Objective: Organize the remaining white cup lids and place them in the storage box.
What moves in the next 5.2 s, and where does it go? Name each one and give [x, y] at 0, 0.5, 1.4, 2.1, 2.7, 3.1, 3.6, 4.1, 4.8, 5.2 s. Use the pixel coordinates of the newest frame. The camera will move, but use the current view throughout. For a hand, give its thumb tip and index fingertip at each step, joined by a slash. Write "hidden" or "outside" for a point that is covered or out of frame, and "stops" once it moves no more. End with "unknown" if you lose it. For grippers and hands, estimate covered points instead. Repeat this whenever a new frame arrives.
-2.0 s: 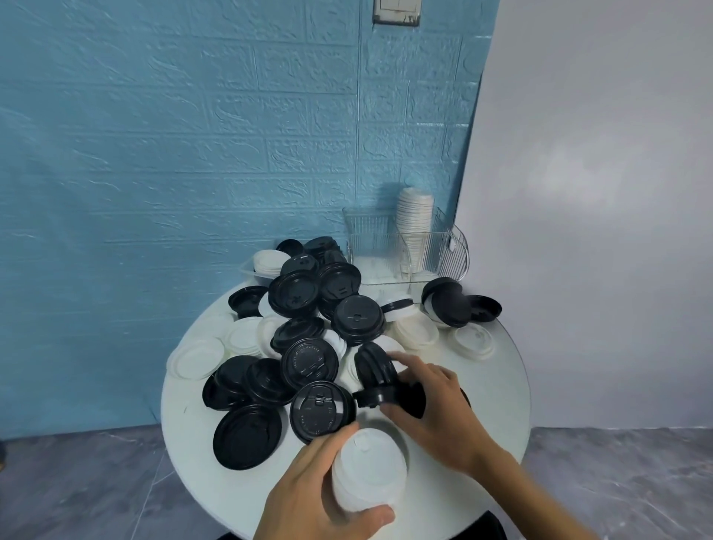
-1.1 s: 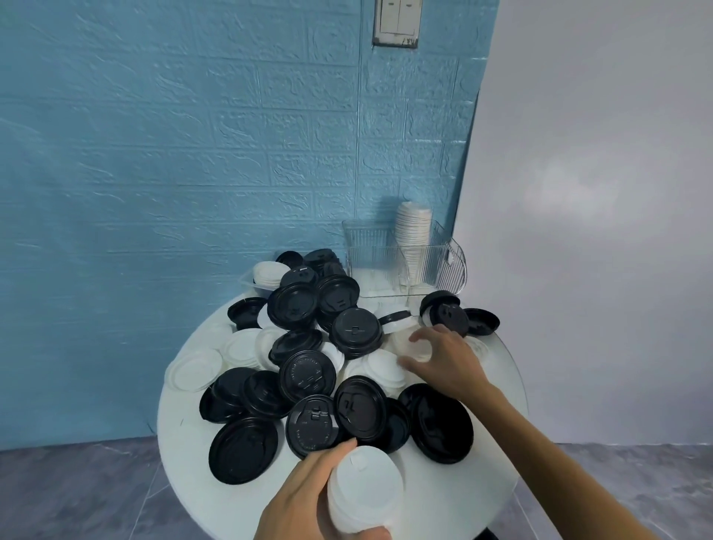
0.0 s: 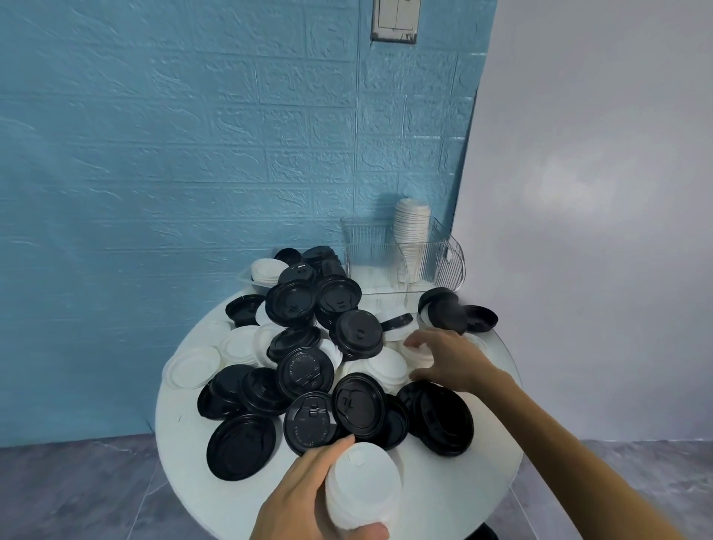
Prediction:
off-white cup lid: [414, 351] [416, 349] [405, 373] [358, 474] [360, 478] hidden hidden hidden hidden hidden
white cup lid: [385, 366] [385, 366] [385, 366] [385, 366] [385, 366] [385, 366] [391, 360] [376, 447] [366, 474] hidden
black cup lid: [358, 331] [358, 331] [358, 331] [358, 331] [358, 331] [358, 331] [358, 331] [358, 331] [358, 331] [367, 346]
left hand: outside/[352, 423] [394, 538]/[355, 424] outside/[363, 441] outside/[358, 434] outside/[354, 438] outside/[347, 432] outside/[358, 448] outside/[352, 440] outside/[354, 432] outside/[346, 426]
right hand: [411, 373]/[405, 342] [418, 362]/[410, 333] [407, 365]/[414, 337] [371, 453]/[364, 426] [352, 514]/[354, 440] [389, 380]/[392, 373] [378, 376]/[398, 338] [363, 495]/[370, 414] [359, 408]/[365, 368] [346, 360]/[370, 332]

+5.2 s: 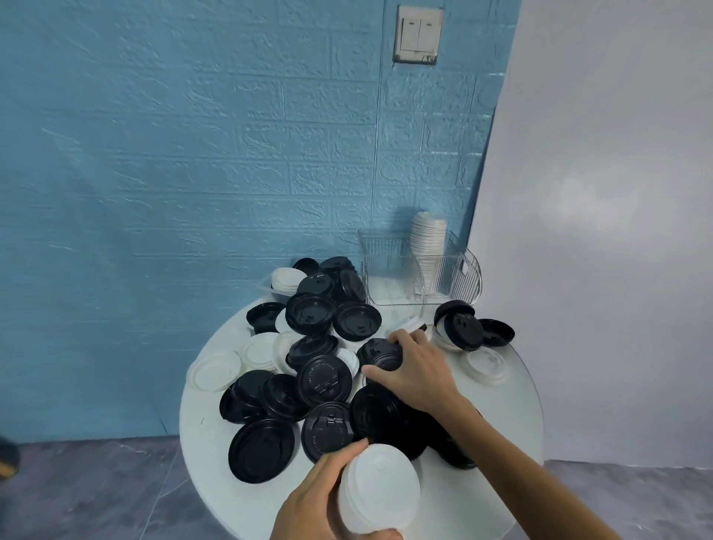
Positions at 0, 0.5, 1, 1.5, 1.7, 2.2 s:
black cup lid: [384, 356] [437, 369] hidden hidden hidden [441, 378]
white cup lid: hidden [389, 390] [393, 384] [403, 377] [405, 375] [393, 426]
left hand: outside/[365, 434] outside/[371, 442] [403, 530]/[373, 441] [404, 538]/[371, 438] outside/[368, 434] outside/[364, 434]
right hand: [364, 369]/[387, 343] [419, 371]/[434, 347] [383, 389]/[412, 386] [414, 354]/[417, 357] [409, 355]/[414, 347] [404, 428]/[386, 403]

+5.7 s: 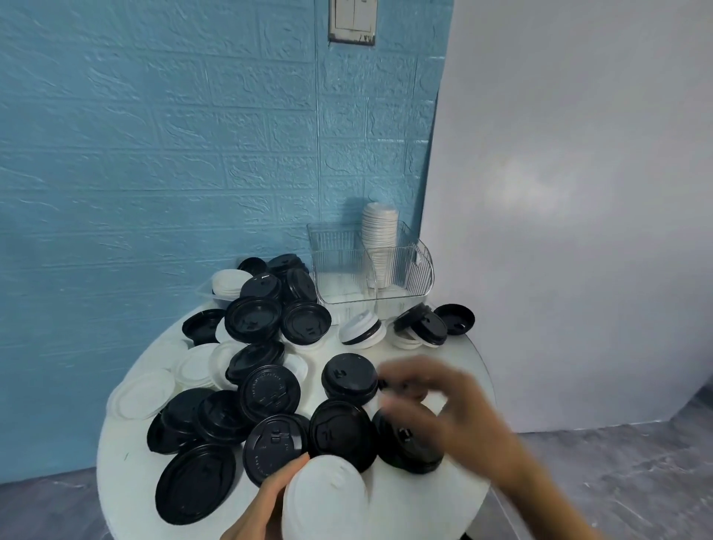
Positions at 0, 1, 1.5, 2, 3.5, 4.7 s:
black cup lid: [455, 320] hidden hidden hidden hidden [443, 381]
white cup lid: [405, 338] [405, 338] [405, 338] [405, 338] hidden [326, 490]

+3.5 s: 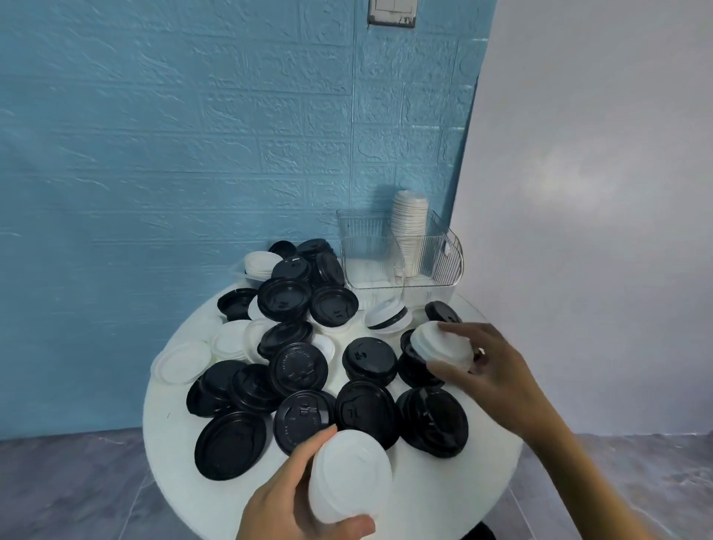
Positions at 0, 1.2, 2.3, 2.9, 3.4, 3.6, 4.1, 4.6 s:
stack of white cup lids: hidden [344, 479] [352, 473] [350, 473] [349, 476] [348, 479] [345, 464] [344, 458]
white cup lid: hidden hidden hidden [427, 312] [425, 314] [386, 388] [360, 435] [351, 447]

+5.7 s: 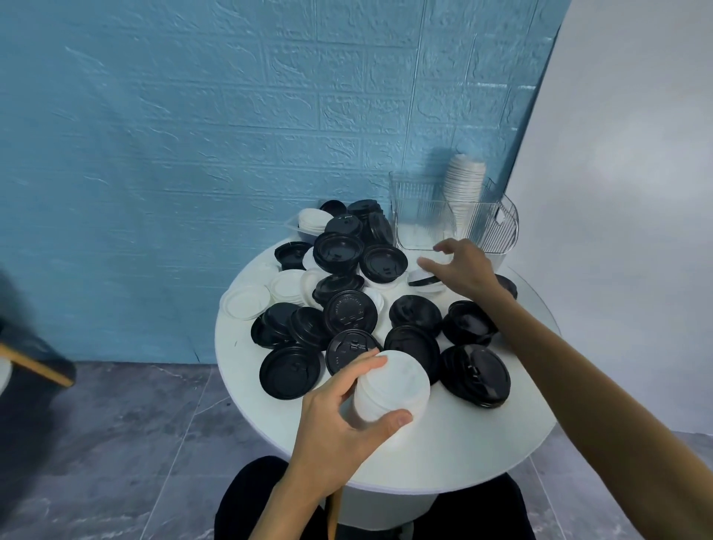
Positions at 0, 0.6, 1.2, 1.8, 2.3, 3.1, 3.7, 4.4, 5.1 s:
white cup lid: [423, 274] [434, 261] [395, 372] [392, 377] [394, 379] hidden hidden hidden hidden
black cup lid: [424, 282] [424, 282] [424, 282] [424, 282] [424, 282] [425, 279] [428, 258] [451, 283] hidden
left hand: [407, 417]/[384, 360] [408, 418]/[385, 362] [409, 409]/[383, 350] [414, 421]/[379, 347] [411, 423]/[392, 358] [411, 429]/[395, 360] stops
right hand: [418, 260]/[434, 252] [416, 263]/[436, 253] [384, 408]/[392, 350] [388, 403]/[380, 349] [419, 356]/[396, 326] [410, 293]/[427, 275] [412, 265]/[430, 247] [437, 295]/[455, 287] [398, 292]/[416, 262]

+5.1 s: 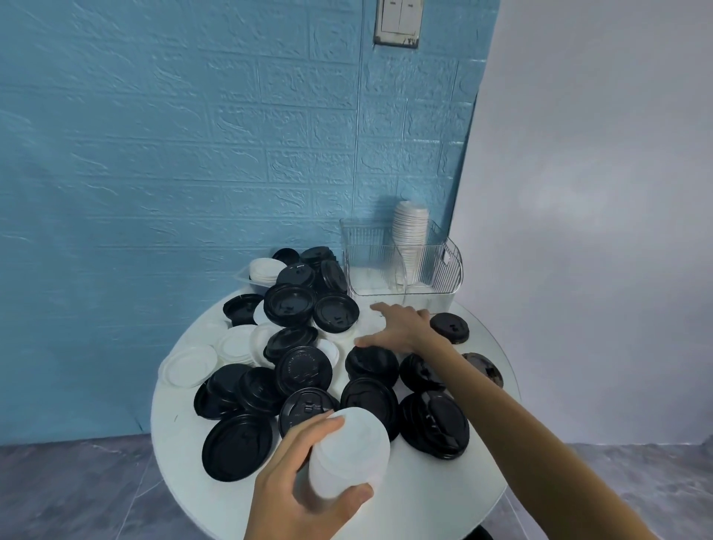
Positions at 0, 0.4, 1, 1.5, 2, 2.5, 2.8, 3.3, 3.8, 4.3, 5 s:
white cup lid: [370, 323] [370, 320] [363, 366] [363, 429] [352, 439] stops
left hand: [370, 505]/[350, 423] [370, 507]/[348, 422] [372, 512]/[357, 431] [375, 516]/[344, 422] [379, 519]/[343, 419] [373, 502]/[342, 412] [371, 494]/[332, 410] stops
right hand: [354, 340]/[371, 307] [365, 320]/[372, 311] [349, 384]/[359, 331] [346, 416]/[340, 393] [333, 436]/[332, 409] [339, 419]/[334, 414] [388, 342]/[387, 339] [410, 346]/[414, 332] [394, 345]/[405, 334] [398, 334]/[416, 315] [416, 375]/[423, 338]

